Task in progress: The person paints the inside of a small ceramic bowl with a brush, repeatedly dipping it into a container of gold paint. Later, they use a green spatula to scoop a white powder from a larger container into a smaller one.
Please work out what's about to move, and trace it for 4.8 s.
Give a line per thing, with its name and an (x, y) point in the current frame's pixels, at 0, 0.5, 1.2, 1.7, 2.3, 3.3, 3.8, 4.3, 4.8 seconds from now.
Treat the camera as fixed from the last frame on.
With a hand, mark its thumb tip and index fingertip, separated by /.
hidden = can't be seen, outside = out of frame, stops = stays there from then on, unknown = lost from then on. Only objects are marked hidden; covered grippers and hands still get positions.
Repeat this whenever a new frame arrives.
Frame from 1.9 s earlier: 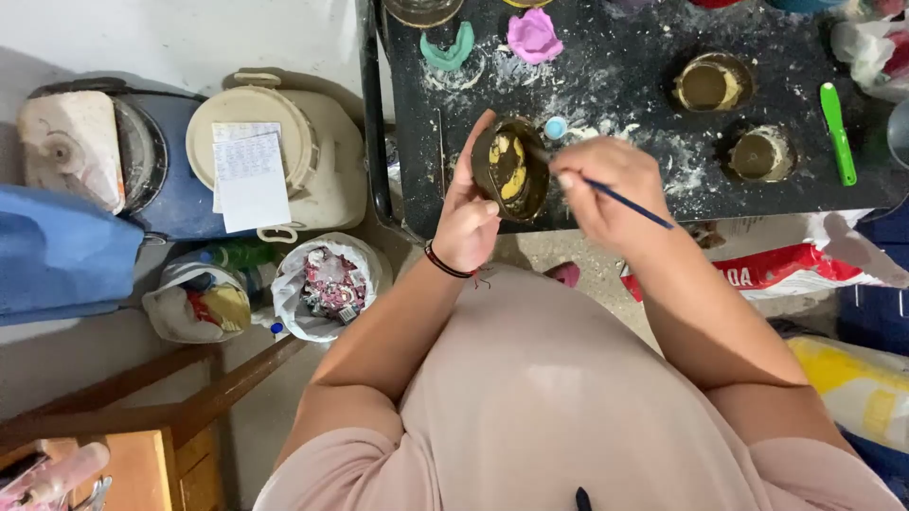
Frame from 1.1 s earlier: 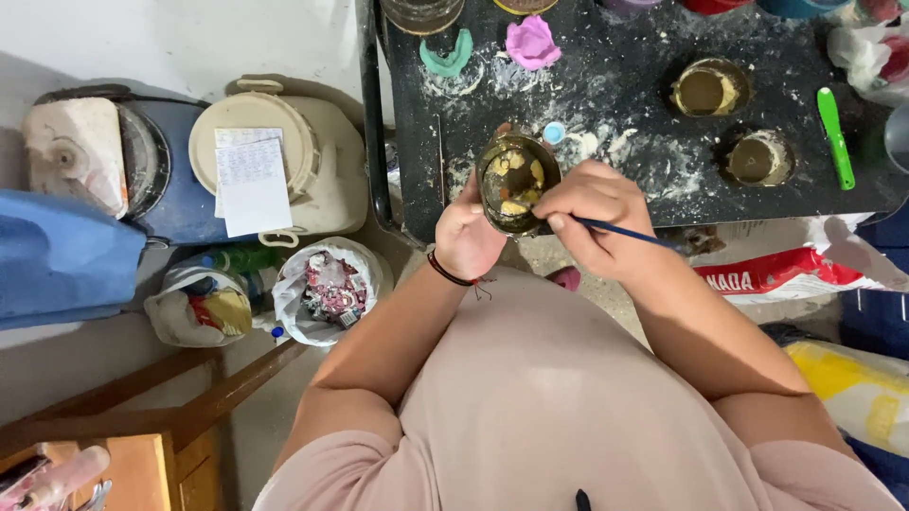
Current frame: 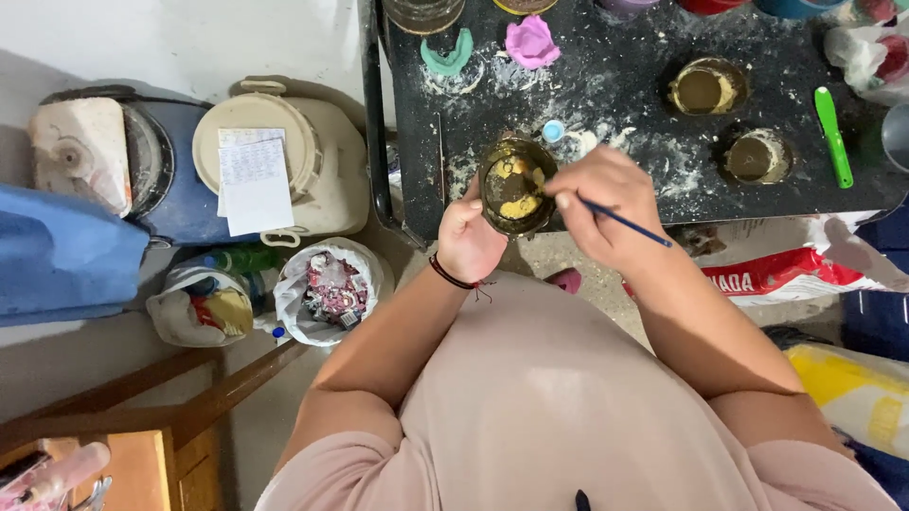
blue-handled paintbrush: (594, 207) (648, 194) (616, 197) (671, 165) (780, 147) (650, 148) (593, 152) (598, 144) (578, 179)
brass bowl with yellow patches inside: (517, 185) (517, 190) (544, 179) (636, 176) (660, 161) stops
brass bowl with whitish residue: (754, 156) (754, 156) (754, 156) (754, 156) (765, 156) (505, 164) (504, 166) (508, 166) (517, 177)
left hand: (485, 208)/(503, 153) (480, 201)/(512, 156) (543, 212)/(516, 136) (619, 225)/(609, 138) (628, 232)/(632, 196) (452, 159)/(528, 150) (449, 138)/(533, 156) (464, 126)/(525, 147) (477, 148)/(515, 152)
right hand: (561, 193)/(549, 196) (605, 177)/(592, 182) (559, 228)/(603, 172) (644, 215)/(661, 158) (745, 205)/(769, 139) (625, 135)/(611, 127) (578, 137)/(574, 133) (582, 129)/(574, 131) (547, 164)/(537, 176)

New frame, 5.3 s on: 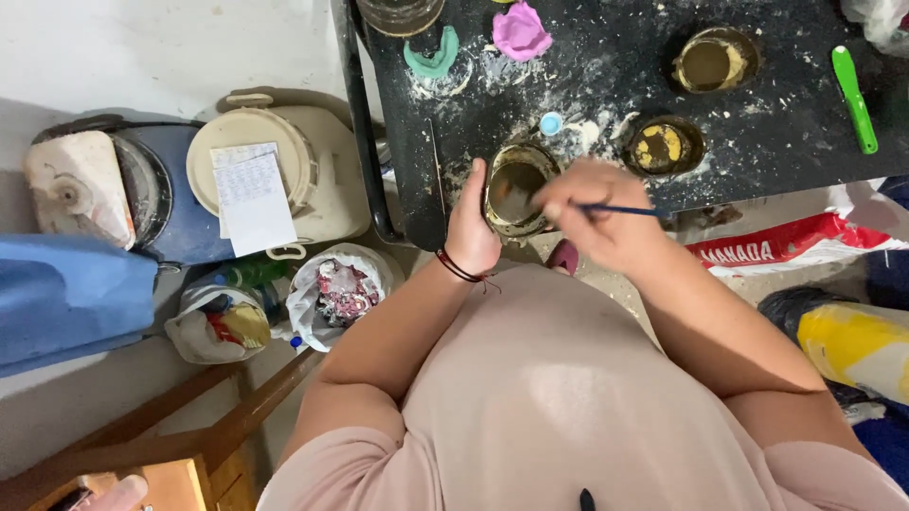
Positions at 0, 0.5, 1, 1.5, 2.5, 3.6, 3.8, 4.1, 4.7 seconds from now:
blue-handled paintbrush: (582, 207) (596, 222) (591, 219) (588, 141) (578, 197) (587, 219) (595, 212) (584, 190) (570, 219)
brass bowl with whitish residue: (521, 189) (518, 186) (508, 177) (498, 171) (522, 186) stops
left hand: (473, 165)/(505, 162) (470, 163)/(498, 161) (460, 160)/(484, 158) (451, 158)/(471, 157) (479, 164)/(505, 153) (502, 195)/(484, 151) (496, 181)/(499, 150) (490, 155)/(534, 158) (494, 147)/(533, 152)
right hand: (551, 202)/(540, 213) (557, 208)/(539, 216) (558, 204)/(549, 217) (568, 132)/(564, 128) (552, 179)/(539, 183) (548, 214)/(544, 230) (556, 198)/(545, 201) (558, 177)/(547, 172) (527, 216)/(516, 213)

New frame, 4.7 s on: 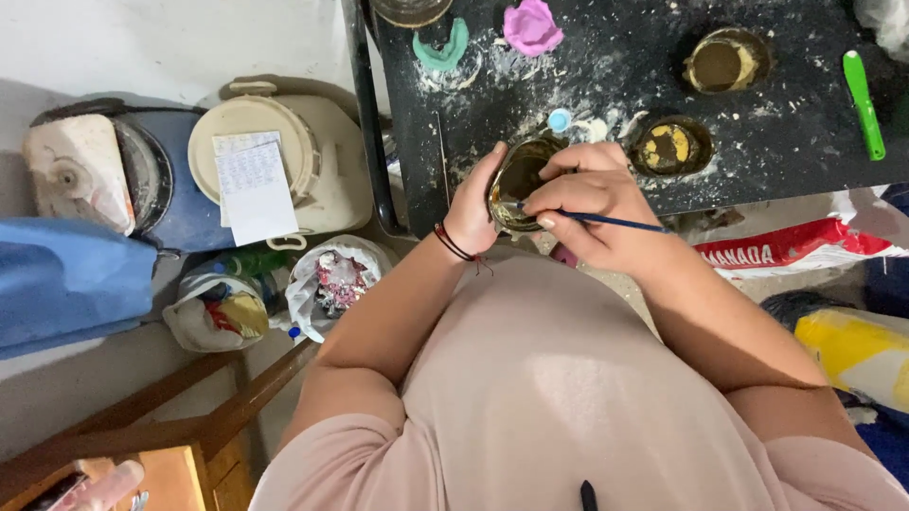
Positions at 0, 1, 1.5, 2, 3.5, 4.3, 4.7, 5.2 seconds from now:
blue-handled paintbrush: (582, 216) (635, 169) (609, 196) (603, 182) (624, 132) (618, 180) (606, 177) (634, 170)
brass bowl with whitish residue: (527, 185) (539, 182) (533, 178) (530, 179) (511, 146) (522, 150) (517, 154) (515, 158)
left hand: (506, 141)/(544, 148) (507, 137)/(541, 153) (505, 136)/(540, 157) (502, 138)/(540, 165) (515, 185)/(480, 109) (540, 195)/(503, 108) (542, 186)/(501, 112) (526, 182)/(499, 124)
right hand: (539, 212)/(528, 209) (594, 173)/(592, 190) (576, 207)/(566, 211) (571, 176)/(560, 166) (605, 122)/(597, 117) (578, 164)/(570, 171) (571, 166)/(570, 180) (597, 159)/(585, 171)

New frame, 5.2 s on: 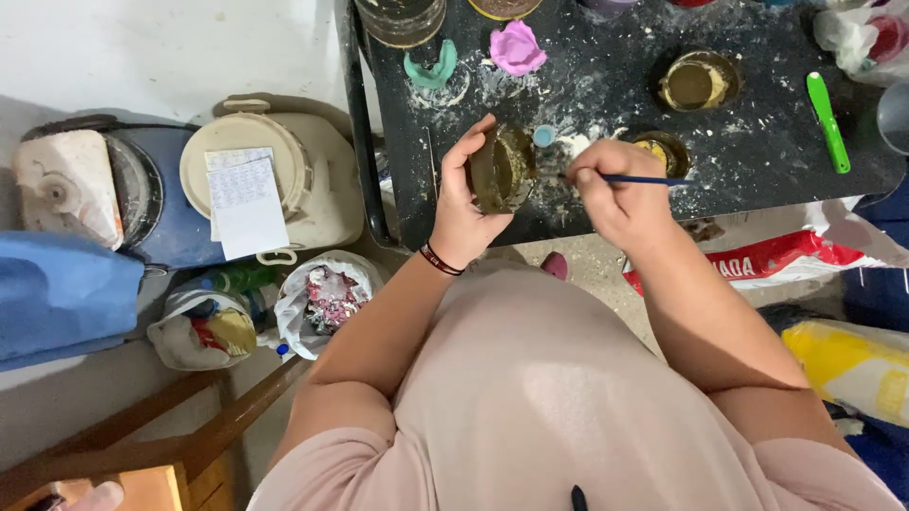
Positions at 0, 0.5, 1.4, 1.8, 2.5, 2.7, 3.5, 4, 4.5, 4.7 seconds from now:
blue-handled paintbrush: (614, 179) (560, 153) (598, 140) (590, 136) (603, 181) (588, 182) (602, 188) (609, 174) (611, 180) (623, 182)
brass bowl with whitish residue: (501, 169) (519, 180) (496, 170) (502, 169) (511, 170) (511, 172) (509, 166) (507, 172) stops
left hand: (513, 192)/(486, 136) (537, 200)/(498, 146) (477, 187)/(483, 144) (479, 187)/(486, 149) (497, 185)/(502, 148) (499, 185)/(502, 146) (509, 199)/(491, 124) (520, 220)/(488, 129) (519, 220)/(488, 141) (519, 219)/(486, 143)
right hand: (579, 169)/(568, 181) (527, 233)/(539, 161) (581, 136)/(572, 133) (573, 134)/(566, 137) (562, 168)/(562, 185) (555, 180)/(560, 193) (567, 175)/(564, 189) (570, 166)/(560, 180) (575, 172)/(561, 182) (583, 167)/(568, 181)

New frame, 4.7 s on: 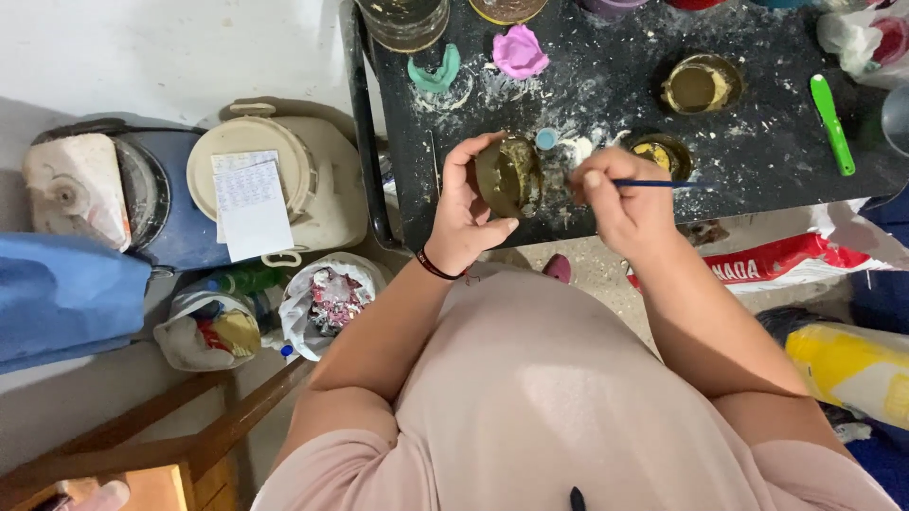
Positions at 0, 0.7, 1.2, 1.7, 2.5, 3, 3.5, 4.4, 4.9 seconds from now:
blue-handled paintbrush: (625, 183) (573, 164) (582, 128) (594, 143) (591, 189) (601, 183) (601, 181) (637, 181) (773, 162)
brass bowl with whitish residue: (508, 176) (526, 189) (502, 182) (503, 175) (511, 182) (513, 183) (509, 180) (578, 179) (745, 158)
left hand: (521, 220)/(489, 144) (537, 223)/(495, 125) (476, 168)/(511, 161) (470, 178)/(486, 170) (493, 175)/(504, 159) (506, 187)/(501, 143) (503, 190)/(496, 137) (559, 220)/(556, 139) (652, 233)/(654, 167)
right hand: (585, 168)/(570, 182) (534, 238)/(557, 172) (559, 155)/(547, 114) (574, 138)/(567, 139) (554, 183)/(554, 194) (568, 178)/(564, 188) (566, 172)/(559, 177) (567, 238)/(610, 158) (738, 199)/(767, 147)

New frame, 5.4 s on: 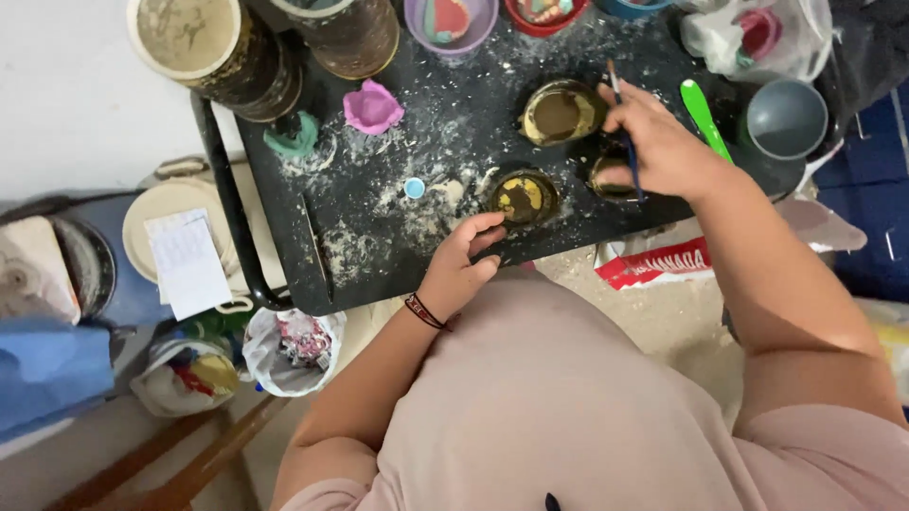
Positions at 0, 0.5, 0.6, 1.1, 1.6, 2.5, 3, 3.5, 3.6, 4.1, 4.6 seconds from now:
blue-handled paintbrush: (625, 131) (540, 100) (498, 149) (450, 196) (440, 210) (438, 211) (375, 302) (391, 318) (409, 293) (414, 321) (435, 217)
brass bowl with pale yellow lining: (562, 112) (525, 122) (478, 164) (345, 256) (336, 269) (336, 270) (376, 267) (390, 263) (388, 264) (378, 264) (317, 279)
left hand: (491, 260)/(504, 219) (467, 272)/(465, 228) (448, 267)/(430, 204) (284, 259)/(346, 218) (278, 251)/(339, 242) (295, 259)/(332, 243) (331, 247)/(366, 234) (346, 246)/(377, 238) (344, 246)/(376, 241) (336, 248)/(373, 244) (277, 265)/(312, 267)
right hand: (600, 182)/(611, 133) (546, 162)/(528, 101) (489, 207)/(478, 144) (428, 188)/(411, 172) (420, 200)/(412, 200) (424, 202)/(410, 202) (332, 306)/(341, 315) (354, 318)/(357, 326) (376, 289)/(376, 288) (377, 316)/(378, 311) (412, 209)/(406, 203)

